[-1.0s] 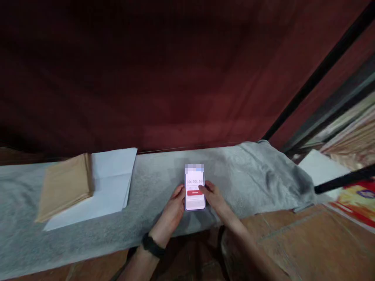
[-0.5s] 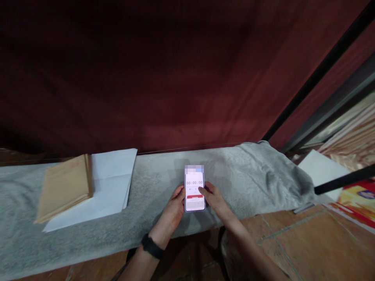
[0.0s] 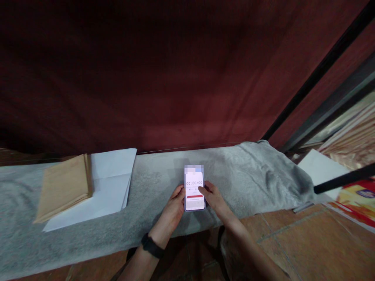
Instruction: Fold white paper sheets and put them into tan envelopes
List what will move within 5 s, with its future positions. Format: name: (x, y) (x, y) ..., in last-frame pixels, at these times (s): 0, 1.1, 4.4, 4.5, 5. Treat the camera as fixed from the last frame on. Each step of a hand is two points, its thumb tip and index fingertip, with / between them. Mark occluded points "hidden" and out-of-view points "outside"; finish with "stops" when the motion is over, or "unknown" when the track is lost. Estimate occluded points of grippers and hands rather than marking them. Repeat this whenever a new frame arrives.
smartphone in purple case: (195, 188) (195, 188) (253, 175) stops
white paper sheet: (104, 183) (104, 183) (146, 175) (159, 177) (181, 179)
left hand: (189, 189)/(188, 186) (189, 188)/(188, 187) (167, 183)/(168, 186) (174, 185)/(175, 189) (189, 187)/(185, 179)
right hand: (198, 188)/(198, 188) (199, 186)/(198, 189) (208, 173)/(203, 173) (201, 174)/(196, 176) (198, 180)/(193, 176)

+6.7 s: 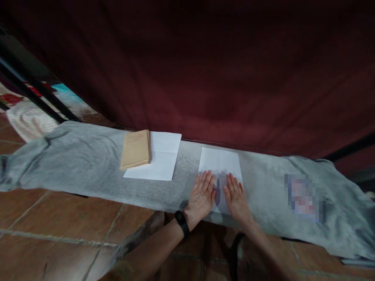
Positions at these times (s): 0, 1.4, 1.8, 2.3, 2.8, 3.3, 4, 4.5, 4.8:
left hand: (214, 192)/(214, 178) (211, 188)/(212, 176) (205, 182)/(203, 171) (215, 170)/(218, 161) (208, 165)/(207, 156) (218, 167)/(220, 158) (210, 163)/(210, 155) (208, 171)/(205, 161) (209, 176)/(206, 166)
right hand: (226, 191)/(228, 177) (221, 193)/(225, 180) (234, 191)/(238, 181) (219, 167)/(219, 161) (228, 169)/(231, 161) (224, 167)/(225, 159) (228, 165)/(231, 158) (241, 177)/(242, 172) (242, 181)/(240, 173)

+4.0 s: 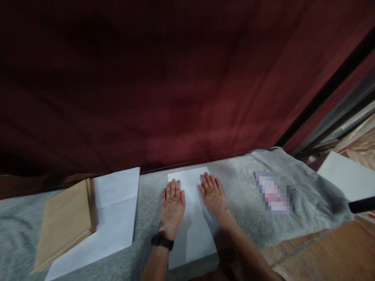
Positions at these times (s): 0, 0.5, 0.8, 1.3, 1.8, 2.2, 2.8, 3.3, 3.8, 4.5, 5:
white paper sheet: (192, 210) (195, 208) (196, 215) (195, 219) (195, 217) (195, 217) (196, 216) (198, 215) stops
left hand: (181, 194)/(179, 182) (181, 204)/(176, 192) (183, 211)/(177, 199) (193, 200)/(192, 187) (188, 195)/(187, 183) (178, 196)/(174, 184) (191, 216)/(188, 200) (164, 234)/(177, 214) (171, 250)/(179, 218) (195, 241)/(193, 219) (187, 240)/(181, 218)
right hand: (201, 187)/(202, 177) (217, 195)/(216, 188) (218, 200)/(215, 191) (203, 192)/(198, 184) (193, 190)/(192, 180) (206, 186)/(208, 176) (206, 210)/(203, 196) (228, 210)/(221, 197) (232, 226)/(218, 212) (207, 241)/(206, 219) (226, 218)/(225, 205)

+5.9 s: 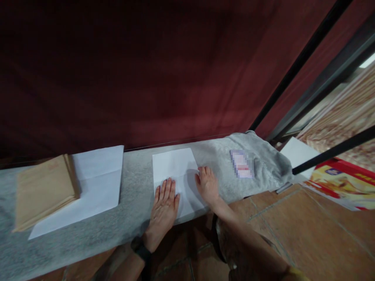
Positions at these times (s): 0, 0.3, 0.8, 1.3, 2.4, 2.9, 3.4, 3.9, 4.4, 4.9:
left hand: (176, 197)/(173, 182) (172, 200)/(174, 184) (167, 201)/(168, 184) (180, 199)/(181, 182) (173, 185)/(171, 172) (169, 175)/(169, 165) (160, 172)/(157, 162) (169, 173)/(167, 163) (162, 176)/(158, 165) (173, 197)/(173, 182)
right hand: (196, 177)/(195, 172) (176, 197)/(176, 183) (188, 191)/(191, 176) (187, 191)/(187, 177) (186, 177)/(187, 167) (174, 169)/(174, 161) (187, 162)/(189, 154) (178, 166)/(178, 158) (188, 168)/(190, 158) (186, 193)/(184, 178)

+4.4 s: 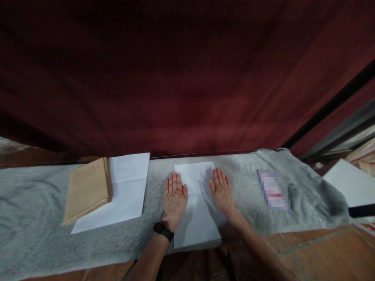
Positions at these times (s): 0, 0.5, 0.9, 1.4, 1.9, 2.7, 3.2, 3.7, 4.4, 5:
white paper sheet: (197, 200) (198, 199) (200, 199) (200, 199) (200, 187) (196, 191) stops
left hand: (184, 189)/(180, 177) (194, 215)/(194, 198) (188, 215)/(185, 198) (168, 214)/(183, 199) (177, 204)/(180, 202) (171, 205)/(173, 196) (195, 201)/(197, 185) (190, 195)/(189, 182) (182, 194)/(181, 181) (191, 194)/(190, 182)
right hand: (210, 184)/(213, 173) (207, 213)/(206, 196) (225, 203)/(220, 191) (228, 206)/(218, 194) (226, 193)/(221, 196) (219, 193)/(216, 185) (197, 193)/(195, 183) (196, 189)/(197, 178) (219, 190)/(217, 181) (217, 188)/(216, 180)

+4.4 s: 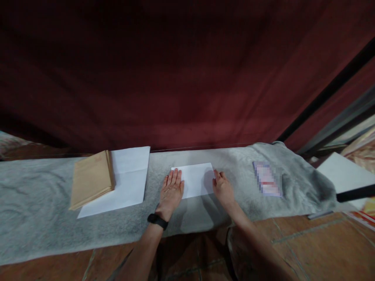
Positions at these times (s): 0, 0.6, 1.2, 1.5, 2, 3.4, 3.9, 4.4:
left hand: (181, 183)/(180, 172) (190, 183)/(189, 172) (188, 181)/(189, 171) (182, 180)/(180, 170) (188, 185)/(187, 172) (196, 187)/(198, 175) (188, 184)/(186, 172) (185, 184)/(181, 173)
right hand: (216, 180)/(214, 172) (214, 177)/(213, 171) (193, 175)/(193, 167) (198, 175)/(200, 166) (201, 179)/(204, 168) (197, 181)/(196, 172) (199, 179)/(199, 169) (192, 178)/(192, 168)

